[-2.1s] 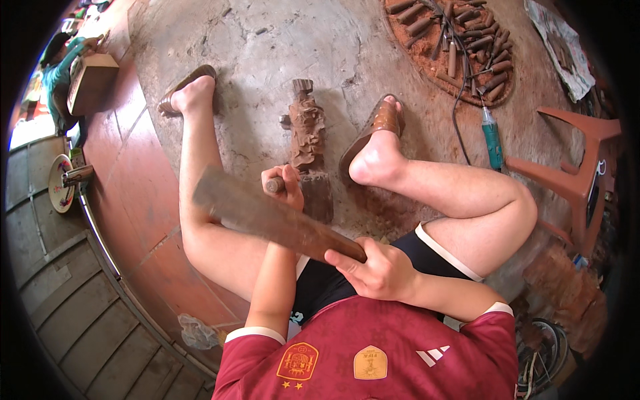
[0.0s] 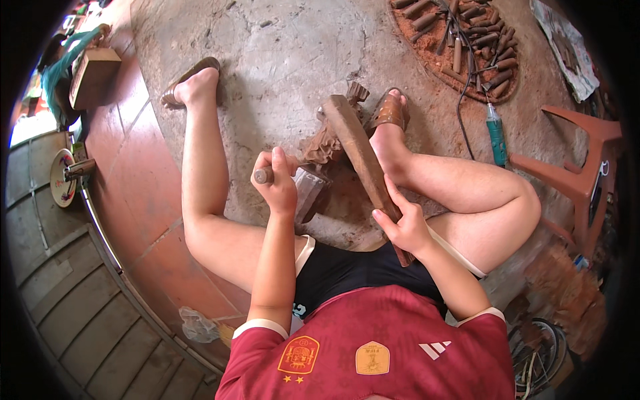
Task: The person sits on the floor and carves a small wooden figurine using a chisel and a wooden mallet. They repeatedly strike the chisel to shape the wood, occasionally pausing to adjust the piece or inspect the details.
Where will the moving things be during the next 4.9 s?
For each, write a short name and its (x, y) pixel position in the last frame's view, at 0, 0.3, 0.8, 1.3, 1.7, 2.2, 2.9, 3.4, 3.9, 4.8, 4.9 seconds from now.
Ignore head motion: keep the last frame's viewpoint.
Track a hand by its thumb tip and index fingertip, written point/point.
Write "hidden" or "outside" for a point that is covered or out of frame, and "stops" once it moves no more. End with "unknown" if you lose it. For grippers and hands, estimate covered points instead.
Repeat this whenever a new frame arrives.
long flat wooden mallet: (364, 165) (362, 162) (330, 157) (315, 149) (318, 148) (317, 164) (286, 211) (302, 199) (283, 216) (286, 197) (285, 193)
wooden-handled chisel: (266, 175) (277, 163) (292, 144) hidden hidden hidden (286, 170) (284, 166) (282, 177) (282, 149) (282, 148)
left hand: (277, 149)/(283, 167) (292, 144)/(289, 164) (313, 135)/(311, 137) (315, 144)/(310, 135) (318, 142)/(314, 134) (315, 148)/(311, 143) (300, 151)/(297, 171) (298, 154)/(298, 172) (299, 156)/(298, 172) (299, 135)/(295, 155) (299, 135)/(295, 155)
right hand: (378, 214)/(387, 177) (378, 213)/(387, 173) (367, 226)/(373, 166) (369, 234)/(371, 169) (368, 231)/(368, 174) (364, 230)/(354, 185) (356, 259)/(333, 237) (358, 255)/(333, 234) (355, 254)/(334, 237) (347, 268)/(333, 243) (343, 262)/(330, 236)

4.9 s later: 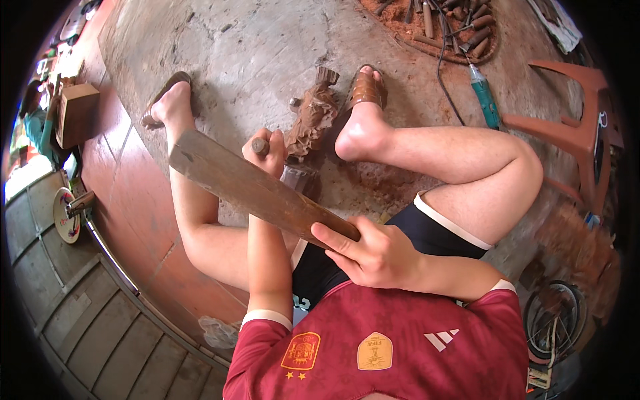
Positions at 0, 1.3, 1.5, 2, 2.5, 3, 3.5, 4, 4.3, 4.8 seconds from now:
long flat wooden mallet: (262, 193) (253, 208) (256, 210) (256, 189) (269, 183) (273, 178) (253, 183) (253, 181) (242, 188) (258, 179)
wooden-handled chisel: (261, 147) (258, 160) (274, 158) (265, 157) (256, 156) (258, 152) (257, 157) (253, 161) (246, 158) (250, 156)
left hand: (276, 131)/(275, 151) (281, 146)/(275, 162) (296, 149)/(287, 160) (289, 149)/(280, 158) (280, 151)/(272, 160) (284, 150)/(279, 158) (283, 152)/(274, 162) (269, 141)/(266, 156) stops
right hand: (334, 253)/(311, 230) (320, 267)/(297, 236) (325, 265)/(300, 237) (333, 242)/(309, 217) (334, 236)/(300, 212) (332, 228)/(299, 203) (330, 230)/(298, 208) (323, 232)/(291, 209) (318, 239)/(281, 221) (316, 233)/(285, 207)

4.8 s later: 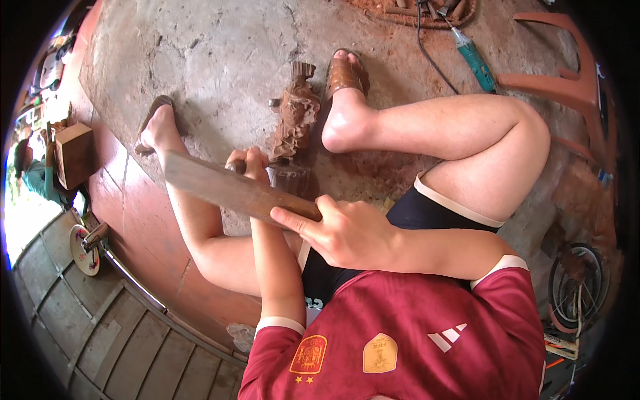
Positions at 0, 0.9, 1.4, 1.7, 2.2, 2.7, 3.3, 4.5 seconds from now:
long flat wooden mallet: (242, 193) (229, 203) (251, 189) (295, 136) (296, 123) stops
wooden-handled chisel: (238, 167) (236, 169) (241, 165) (242, 180) (241, 148) (249, 180) (227, 174) (263, 170)
left hand: (253, 149)/(251, 163) (251, 148)/(255, 163) (250, 146)/(253, 159) (245, 155)/(253, 173) (245, 126)/(256, 147) (257, 156)/(261, 176) (251, 161)/(246, 171) (268, 148)/(274, 165)
right hand: (311, 235)/(272, 216) (313, 238)/(267, 230) (318, 231)/(281, 208) (346, 198)/(331, 151) (343, 165)/(318, 143) stops

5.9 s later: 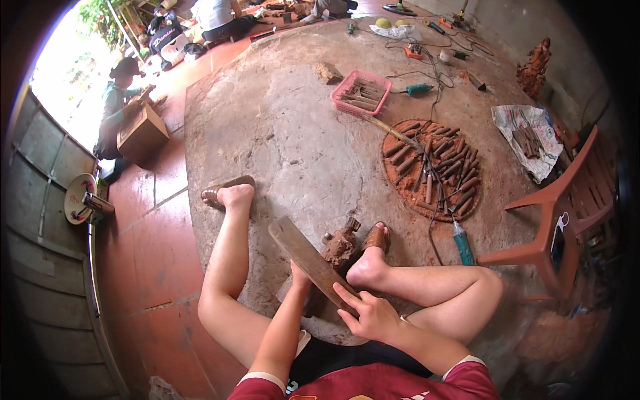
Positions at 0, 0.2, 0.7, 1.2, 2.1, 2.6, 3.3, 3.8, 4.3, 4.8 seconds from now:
long flat wooden mallet: (313, 263) (318, 261) (322, 247) (325, 255) (341, 263) (343, 252) (337, 252) (331, 252) (330, 252) (334, 249)
wooden-handled chisel: hidden hidden (311, 255) (309, 256) (311, 251) (297, 264) (299, 273) (302, 261) (293, 254) (303, 259)
left hand: (314, 255)/(310, 256) (321, 254)/(317, 255) (323, 253)/(324, 250) (321, 252)/(322, 251) (320, 249)/(318, 258) (313, 263)/(308, 272) (316, 266)/(309, 277) (317, 257)/(307, 268) (307, 252)/(306, 252) (314, 256)/(310, 260)
right hand: (341, 315)/(335, 284) (345, 313)/(339, 282) (345, 306)/(343, 274) (352, 304)/(347, 271) (357, 296)/(357, 265) (358, 294)/(357, 268) (352, 294)/(345, 271) (346, 295)/(339, 272) (348, 296)/(340, 274) (350, 295)/(350, 268)

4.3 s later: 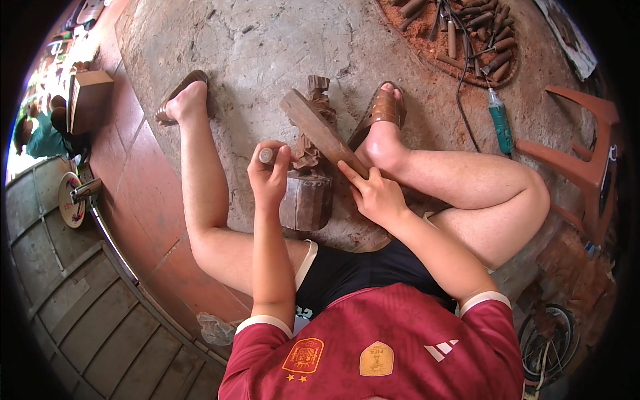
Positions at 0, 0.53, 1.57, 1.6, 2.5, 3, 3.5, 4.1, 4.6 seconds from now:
long flat wooden mallet: (322, 134) (324, 134) (280, 177) (282, 183) (306, 175) (282, 184) (310, 121) (319, 123) (318, 126)
wooden-handled chisel: (268, 156) (287, 153) hidden hidden (286, 152) (284, 149) (282, 147) (298, 170) (265, 168)
left hand: (286, 148)/(285, 147) (300, 145)/(297, 151) (300, 143)/(297, 149) (301, 143)/(298, 149) (298, 144)/(296, 139) (301, 148)/(299, 144) (294, 141)/(292, 149) (315, 159)/(309, 170) (275, 148)/(277, 167)
right hand: (356, 189)/(341, 163) (357, 195)/(350, 160) (340, 243)/(321, 211) (340, 243)/(321, 213) (345, 239)/(341, 188) (342, 253)/(339, 200) (343, 188)/(342, 140) (355, 174)/(339, 144) (354, 177)/(338, 147)

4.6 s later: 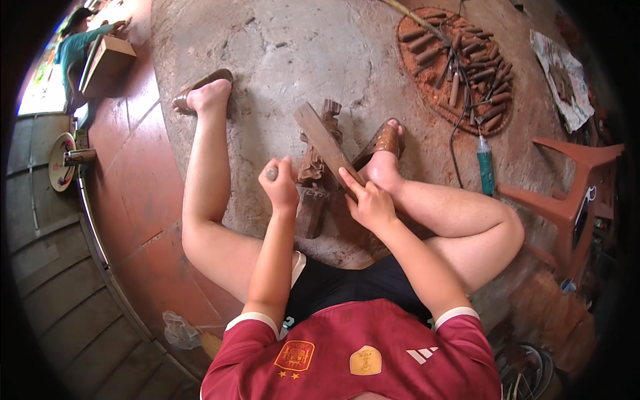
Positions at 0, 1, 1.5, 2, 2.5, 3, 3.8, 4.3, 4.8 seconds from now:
long flat wooden mallet: (327, 147) (324, 148) (328, 152) (331, 136) (309, 148) (273, 181) (281, 195) (279, 187) (284, 191)
wooden-handled chisel: (273, 174) (265, 160) (290, 149) (269, 157) (269, 153) (271, 168) (275, 164) (278, 173) (276, 180)
left hand: (286, 158)/(284, 175) (278, 152)/(279, 158) (302, 149)/(299, 152) (283, 154)/(281, 155) (284, 152)/(281, 146) (280, 161)/(275, 164) (291, 158)/(287, 161) (293, 166)/(287, 169) (288, 167)/(286, 169)
right hand: (350, 199)/(342, 169) (348, 202)/(340, 171) (349, 200)/(346, 165) (351, 201)/(356, 153) (345, 221)/(339, 167) (310, 252)/(298, 211) (316, 270)/(303, 224) (317, 263)/(307, 222) (317, 261)/(304, 228)

